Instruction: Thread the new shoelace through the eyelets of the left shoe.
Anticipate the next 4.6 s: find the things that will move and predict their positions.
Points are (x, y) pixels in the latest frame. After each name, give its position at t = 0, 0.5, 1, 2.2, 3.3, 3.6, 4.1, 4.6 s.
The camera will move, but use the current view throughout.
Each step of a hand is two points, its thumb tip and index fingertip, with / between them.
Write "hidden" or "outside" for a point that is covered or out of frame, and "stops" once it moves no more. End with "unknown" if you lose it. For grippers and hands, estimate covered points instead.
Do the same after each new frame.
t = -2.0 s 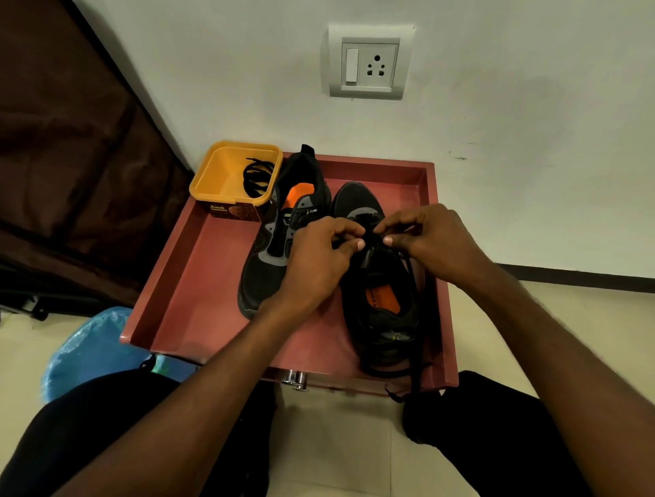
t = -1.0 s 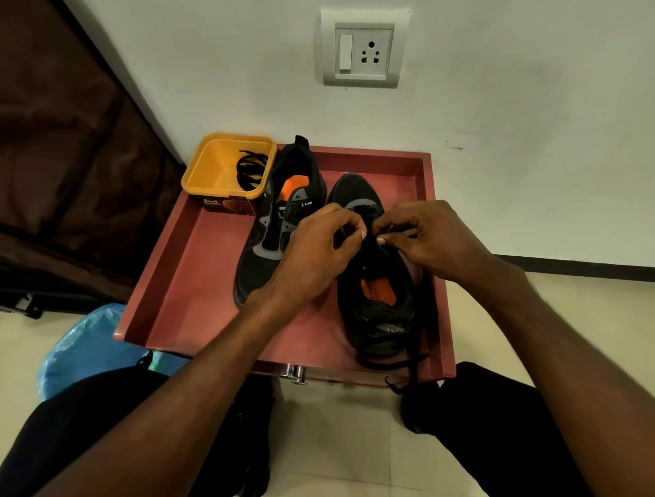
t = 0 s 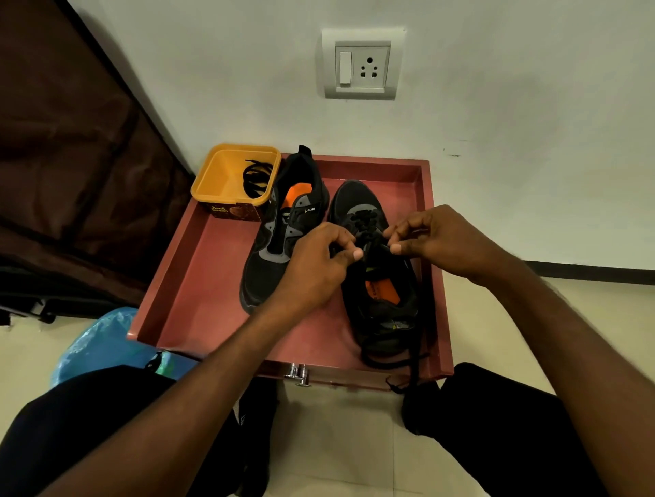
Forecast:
black sneaker with orange insole: (375, 274) (367, 270) (365, 273) (360, 264) (334, 278) (340, 287) (346, 281) (336, 283)
black shoelace: (375, 246) (375, 239) (373, 237) (368, 232) (375, 179) (385, 146) (392, 100) (384, 113)
left hand: (357, 252)/(351, 256) (349, 246)/(342, 254) (360, 222)/(348, 230) (331, 232)/(338, 238) (316, 111)/(336, 125) (384, 253)/(382, 235) (370, 236)/(371, 250) (359, 168)/(361, 170)
right hand: (394, 250)/(391, 248) (395, 234)/(396, 242) (380, 234)/(382, 253) (386, 234)/(382, 238) (374, 145)/(363, 147) (384, 59)/(358, 83) outside outside/(323, 85)

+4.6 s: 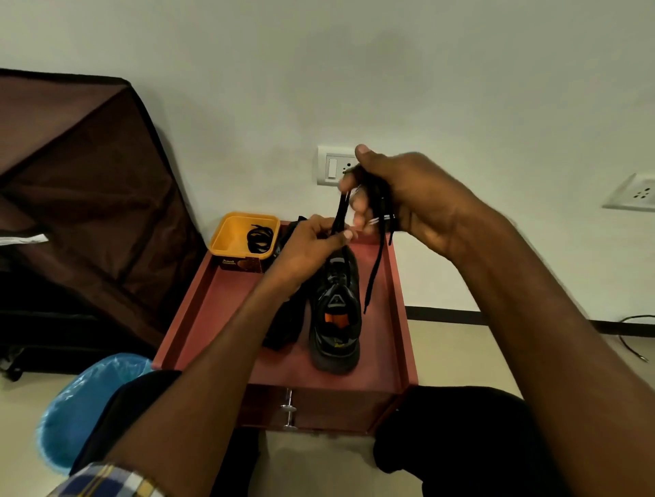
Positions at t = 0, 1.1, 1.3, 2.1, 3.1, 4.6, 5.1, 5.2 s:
black shoelace: (366, 205) (357, 246) (372, 229) (355, 223) (345, 247) (348, 250) (334, 298) (338, 295)
left hand: (349, 233)/(350, 234) (341, 252)/(358, 222) (354, 235)/(361, 227) (333, 233)/(322, 229) (335, 224)/(348, 224) (334, 278)/(313, 284) (327, 312)/(328, 296) (330, 307)/(332, 297)
right hand: (361, 147)/(340, 194) (351, 218)/(363, 241) (365, 201)/(368, 233) (368, 196)/(372, 207) (344, 229)/(339, 243) (359, 236)/(347, 239) (339, 306)/(340, 310) (344, 317)/(335, 315)

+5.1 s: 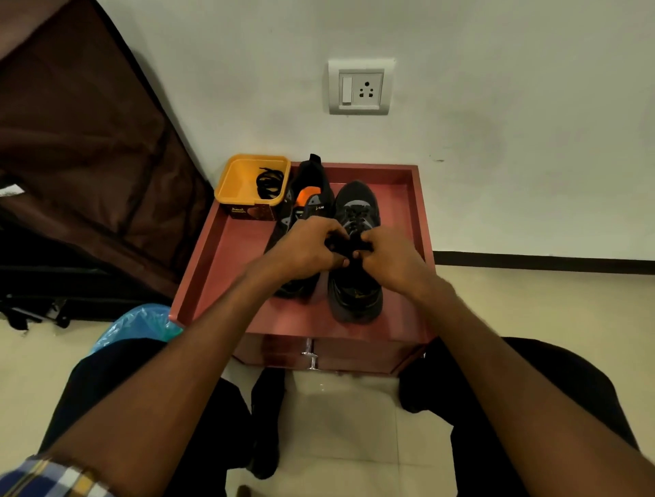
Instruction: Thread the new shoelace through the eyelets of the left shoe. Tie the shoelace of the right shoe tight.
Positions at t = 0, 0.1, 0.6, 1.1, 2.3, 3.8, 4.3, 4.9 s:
black sneaker with orange insole: (355, 254) (356, 254) (357, 253) (360, 254) (364, 236) stops
black sneaker with orange insole: (304, 217) (304, 217) (304, 217) (304, 217) (310, 215) (305, 257) stops
black shoelace: (351, 245) (356, 242) (355, 239) (363, 210) stops
black shoelace: (269, 183) (269, 183) (269, 183) (269, 183) (269, 183) (263, 186) (246, 171) (351, 173)
left hand: (345, 261)/(345, 243) (347, 255)/(349, 244) (335, 249)/(346, 250) (355, 259)/(357, 258) (317, 224)/(305, 213) (243, 208)/(237, 198) (245, 187)/(235, 160) (318, 176)/(314, 187)
right hand: (358, 253)/(358, 258) (363, 265)/(353, 263) (375, 254)/(366, 259) (380, 252)/(374, 245) (380, 243)/(385, 224) (264, 179)/(258, 174) (248, 157)/(246, 159) (402, 145)/(403, 150)

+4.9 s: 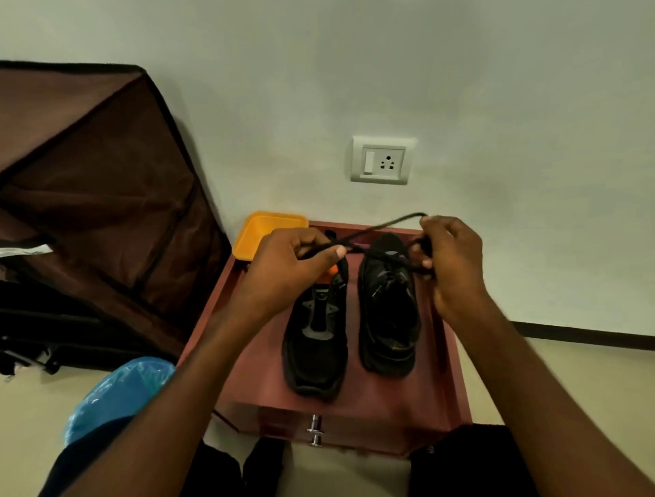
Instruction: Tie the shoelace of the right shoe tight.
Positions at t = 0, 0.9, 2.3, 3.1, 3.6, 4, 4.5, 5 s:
black sneaker with orange insole: (317, 324) (317, 324) (317, 324) (324, 310) stops
black shoelace: (374, 246) (373, 249) (344, 298) (341, 318) (340, 325) (339, 325) (335, 323) (329, 321)
left hand: (342, 249)/(337, 259) (349, 261)/(337, 277) (318, 325)/(319, 318) (334, 329)/(332, 322) (333, 328)/(332, 322) (331, 327)/(332, 321) (325, 320)/(333, 318) (326, 322)/(329, 321)
right hand: (425, 222)/(426, 227) (401, 240)/(394, 246) (354, 298)/(343, 295) (351, 313)/(342, 312) (345, 320)/(342, 320) (346, 316)/(345, 316) (343, 316)/(337, 318) (332, 329)/(320, 297)

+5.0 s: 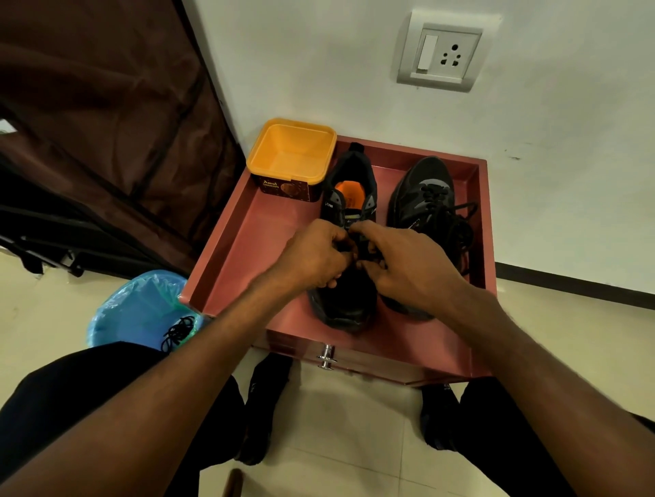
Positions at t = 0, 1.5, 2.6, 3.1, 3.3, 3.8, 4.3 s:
black shoelace: (356, 253) (346, 213) (353, 232) (346, 238) (344, 239) stops
left hand: (353, 253)/(356, 252) (320, 218)/(329, 223) (316, 252)/(347, 226) (315, 255)/(339, 234) stops
right hand: (359, 262)/(349, 225) (363, 269)/(363, 236) (365, 239)/(355, 226) (348, 242)/(354, 239) (347, 243)/(350, 239) (345, 248)/(346, 246) (337, 246)/(334, 248)

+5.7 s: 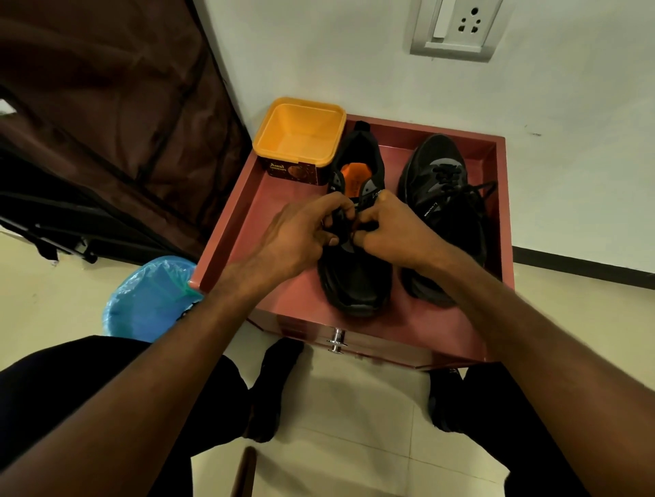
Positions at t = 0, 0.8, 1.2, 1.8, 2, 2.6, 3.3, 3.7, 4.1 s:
black shoelace: (351, 231) (346, 237) (318, 180) (349, 212) (349, 217) (282, 173) (310, 173) (333, 238) (298, 176)
left hand: (324, 238)/(348, 215) (341, 232)/(338, 233) (313, 148)/(313, 152) (344, 210)/(339, 215) (354, 199)/(350, 205) (257, 109)/(253, 119) (301, 135)/(302, 144) (343, 244)/(331, 242) (299, 150)/(302, 161)
right hand: (356, 238)/(362, 249) (347, 259)/(347, 221) (344, 259)/(349, 213) (346, 264)/(347, 220) (351, 263)/(355, 225) (331, 247)/(357, 227) (336, 248)/(353, 200) (339, 262)/(352, 205) (341, 264)/(355, 182)

